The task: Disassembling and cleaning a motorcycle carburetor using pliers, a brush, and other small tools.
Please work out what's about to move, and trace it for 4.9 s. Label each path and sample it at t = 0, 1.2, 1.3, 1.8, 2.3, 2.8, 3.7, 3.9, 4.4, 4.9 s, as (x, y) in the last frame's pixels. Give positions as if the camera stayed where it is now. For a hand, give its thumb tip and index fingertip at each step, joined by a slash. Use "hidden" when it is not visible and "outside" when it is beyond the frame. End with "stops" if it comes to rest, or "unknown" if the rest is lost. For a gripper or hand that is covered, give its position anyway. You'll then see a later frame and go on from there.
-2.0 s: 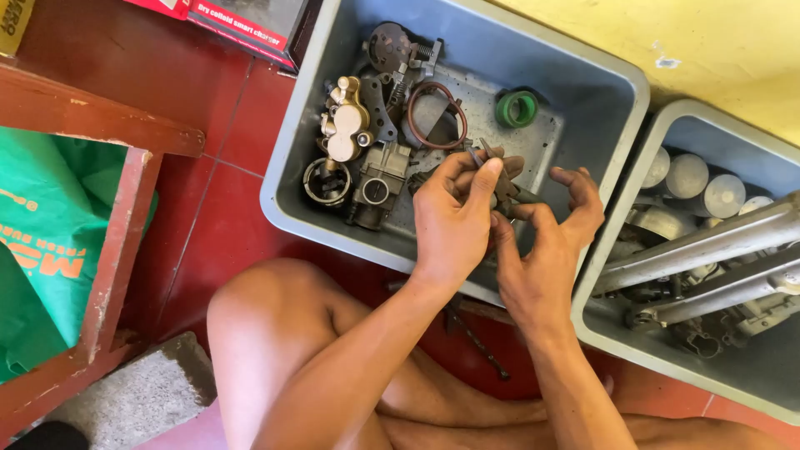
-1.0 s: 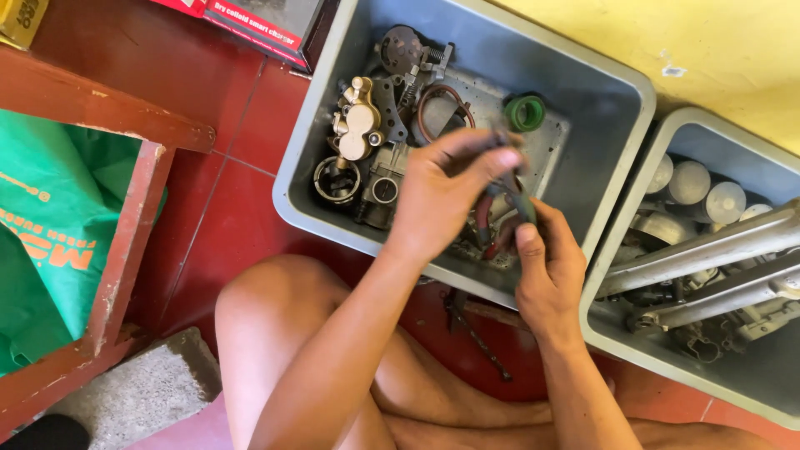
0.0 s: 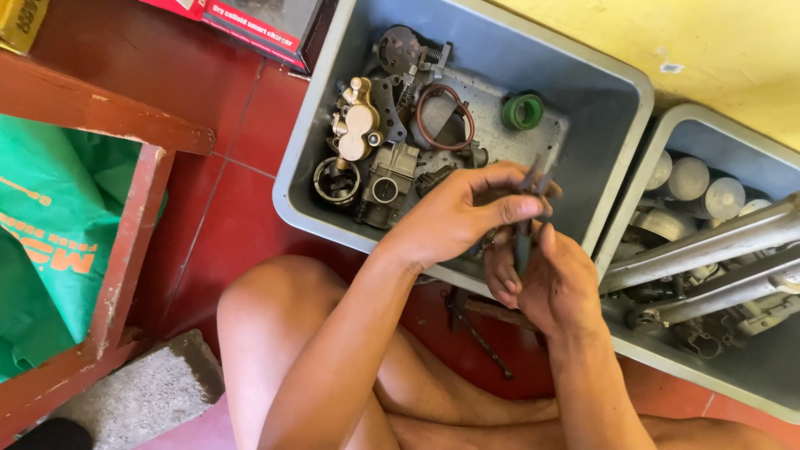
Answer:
long-nose pliers with dark green handles: (529, 210) (517, 196) (514, 199) (515, 193) (527, 196) (527, 202) (527, 194) (569, 191) (556, 206) (588, 206)
left hand: (535, 204)/(540, 209) (534, 186)/(527, 188) (537, 183)/(523, 192) (535, 180)/(521, 190) (538, 188)/(528, 194) (544, 192)/(535, 197) (512, 178)/(534, 179) (547, 203)/(554, 195) (552, 206)/(551, 194) (562, 223)/(542, 207)
right hand: (554, 222)/(499, 233) (542, 226)/(505, 237) (537, 221)/(507, 248) (537, 215)/(512, 242) (525, 216)/(537, 198) (547, 222)/(517, 212) (545, 223)/(528, 218) (595, 215)/(574, 208) (551, 228)/(541, 228) (592, 225)/(564, 236)

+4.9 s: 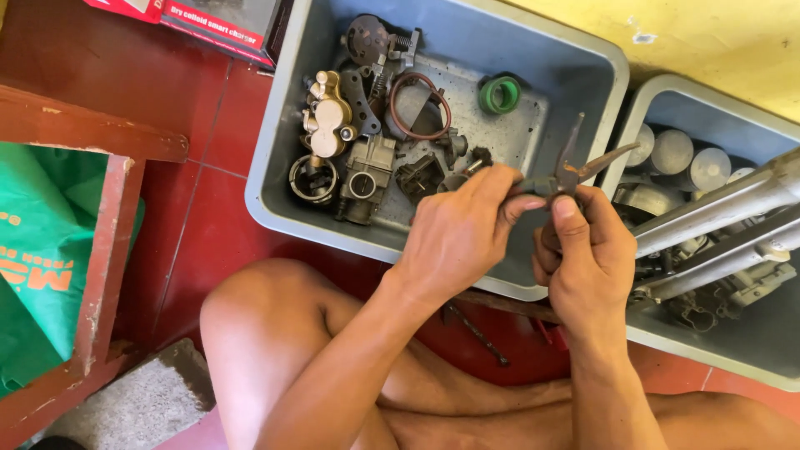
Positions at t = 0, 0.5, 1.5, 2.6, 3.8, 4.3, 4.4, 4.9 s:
long-nose pliers with dark green handles: (562, 179) (549, 179) (552, 178) (551, 184) (544, 202) (556, 180) (553, 181) (546, 181)
left hand: (535, 198)/(516, 184) (539, 193)/(524, 173) (534, 186)/(517, 179) (531, 191)/(522, 174) (526, 222)/(516, 246) (555, 207)/(533, 174) (539, 194)/(522, 186) (540, 187)/(516, 181)
right hand: (569, 198)/(542, 212) (552, 197)/(531, 203) (550, 200)/(547, 196) (560, 200)/(536, 211) (554, 219)/(552, 219) (562, 191)/(556, 202) (568, 196)/(551, 206) (556, 196)/(543, 207)

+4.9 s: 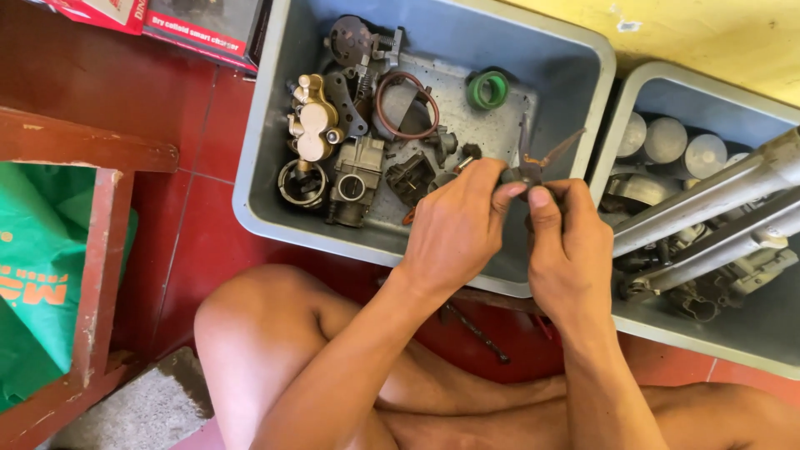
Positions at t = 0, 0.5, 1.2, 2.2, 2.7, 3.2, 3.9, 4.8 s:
long-nose pliers with dark green handles: (531, 175) (530, 178) (533, 169) (572, 169) (584, 157) (493, 170) (455, 182) (463, 187)
silver carburetor body: (458, 165) (458, 165) (458, 165) (466, 191) (473, 149) (397, 106) (384, 97) (378, 103)
left hand: (523, 182)/(501, 177) (507, 173)/(507, 220) (503, 188)/(526, 168) (460, 205)/(442, 180) (460, 169)/(456, 121) (353, 83)/(401, 98) (389, 96)/(371, 79) (401, 102)/(370, 83)
right hand: (542, 190)/(531, 202) (548, 191)/(518, 210) (531, 197)/(509, 202) (529, 205)/(537, 189) (561, 177)/(548, 158) (486, 187)/(472, 162) (443, 201)/(431, 208) (440, 207)/(455, 211)

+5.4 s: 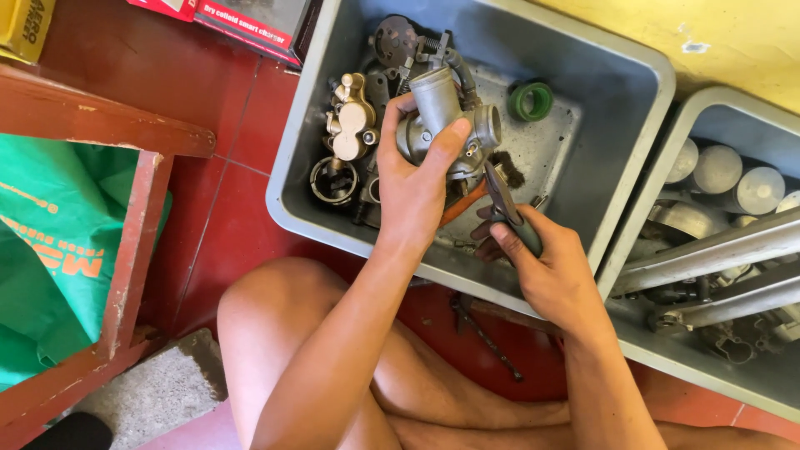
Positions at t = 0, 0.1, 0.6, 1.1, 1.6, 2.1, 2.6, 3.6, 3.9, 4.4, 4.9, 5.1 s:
long-nose pliers with dark green handles: (508, 210) (507, 211) (509, 206) (507, 200) (504, 205) (503, 207) (505, 220) (474, 252) (487, 224) (495, 214) (618, 185) (622, 189)
silver carburetor body: (450, 127) (449, 128) (446, 129) (432, 125) (427, 124) (439, 125) (448, 132) (501, 167) (448, 125) (453, 126) (460, 126) (529, 157)
left hand: (470, 122)/(433, 99) (473, 124)/(438, 99) (465, 119)/(434, 107) (448, 110)/(412, 103) (453, 117)/(407, 103) (473, 122)/(426, 103) (464, 129)/(443, 105) (504, 188)/(519, 143) (440, 96)/(441, 89) (438, 92)/(444, 108) (480, 135)/(443, 103) (535, 185)/(516, 129)
right hand: (495, 226)/(484, 230) (490, 226)/(484, 228) (496, 219)/(502, 199) (510, 225)/(509, 187) (512, 224)/(508, 172) (508, 223)/(505, 178) (480, 235)/(498, 236) (460, 284)/(472, 279) (474, 252)/(472, 237) (488, 232)/(478, 226) (591, 200)/(586, 173) (594, 200)/(587, 175)

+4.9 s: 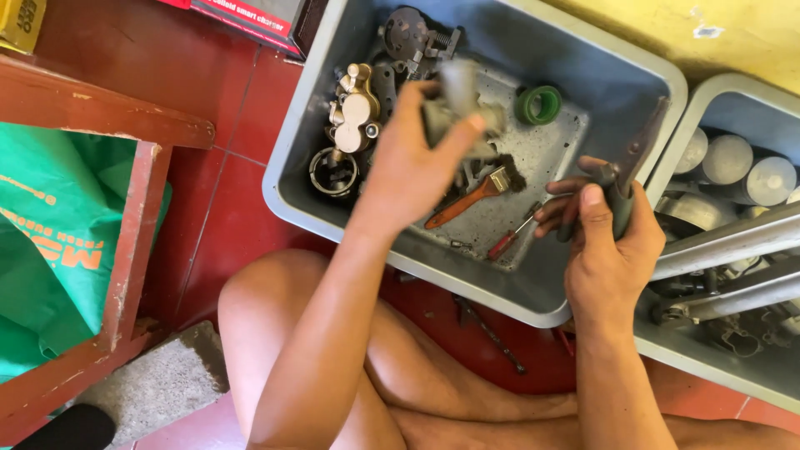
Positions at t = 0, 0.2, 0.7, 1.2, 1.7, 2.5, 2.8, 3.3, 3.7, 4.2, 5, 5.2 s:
long-nose pliers with dark green handles: (620, 175) (624, 180) (644, 182) (680, 210) (585, 198) (569, 177) (551, 183) (557, 191) (662, 189) (594, 197) (546, 203) (546, 200)
silver carburetor body: (460, 116) (529, 148) (546, 155) stops
dark square float bowl: hidden hidden hidden hidden (513, 203) hidden hidden (477, 239) stops
tiny metal pin: hidden hidden hidden hidden hidden hidden hidden (501, 172) (557, 199) (539, 159) (523, 142) (523, 144)
left hand: (479, 124)/(442, 93) (535, 176)/(516, 118) (440, 192)/(431, 189) (467, 191)/(446, 172) (493, 223)/(502, 195) (477, 233)/(473, 226) (484, 209)/(472, 216) (496, 178)/(499, 160) (553, 209)/(552, 179) (536, 170)/(539, 153) (520, 151)/(520, 134) (521, 151)/(521, 136)
right hand: (592, 190)/(588, 163) (595, 191)/(589, 165) (613, 197)/(605, 168) (655, 219)/(628, 212) (517, 233)/(531, 215) (537, 209)/(585, 180) (525, 206)/(574, 179) (543, 209)/(573, 184) (616, 192)/(627, 184) (558, 203)/(565, 187) (527, 216)/(531, 204) (528, 216)/(531, 206)

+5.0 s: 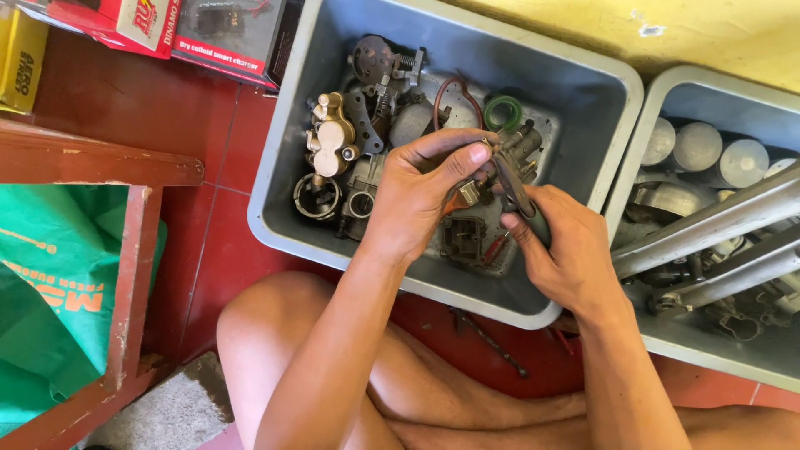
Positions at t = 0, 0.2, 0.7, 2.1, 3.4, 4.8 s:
long-nose pliers with dark green handles: (518, 198) (518, 195) (604, 182) (611, 187) (531, 178) (529, 194)
silver carburetor body: (515, 153) (515, 153) (515, 153) (467, 112) (449, 93) (449, 99)
tiny metal pin: (488, 144) (488, 145) (628, 117) (636, 120) hidden hidden
left hand: (483, 152)/(484, 137) (484, 152)/(484, 138) (494, 142)/(492, 114) (439, 100)/(458, 101) (458, 124)/(443, 85) (475, 135)/(444, 87)
right hand: (501, 212)/(505, 200) (502, 212)/(505, 202) (566, 188)/(559, 188) (566, 190)/(566, 199) (515, 199)/(539, 173) (502, 227)/(516, 224)

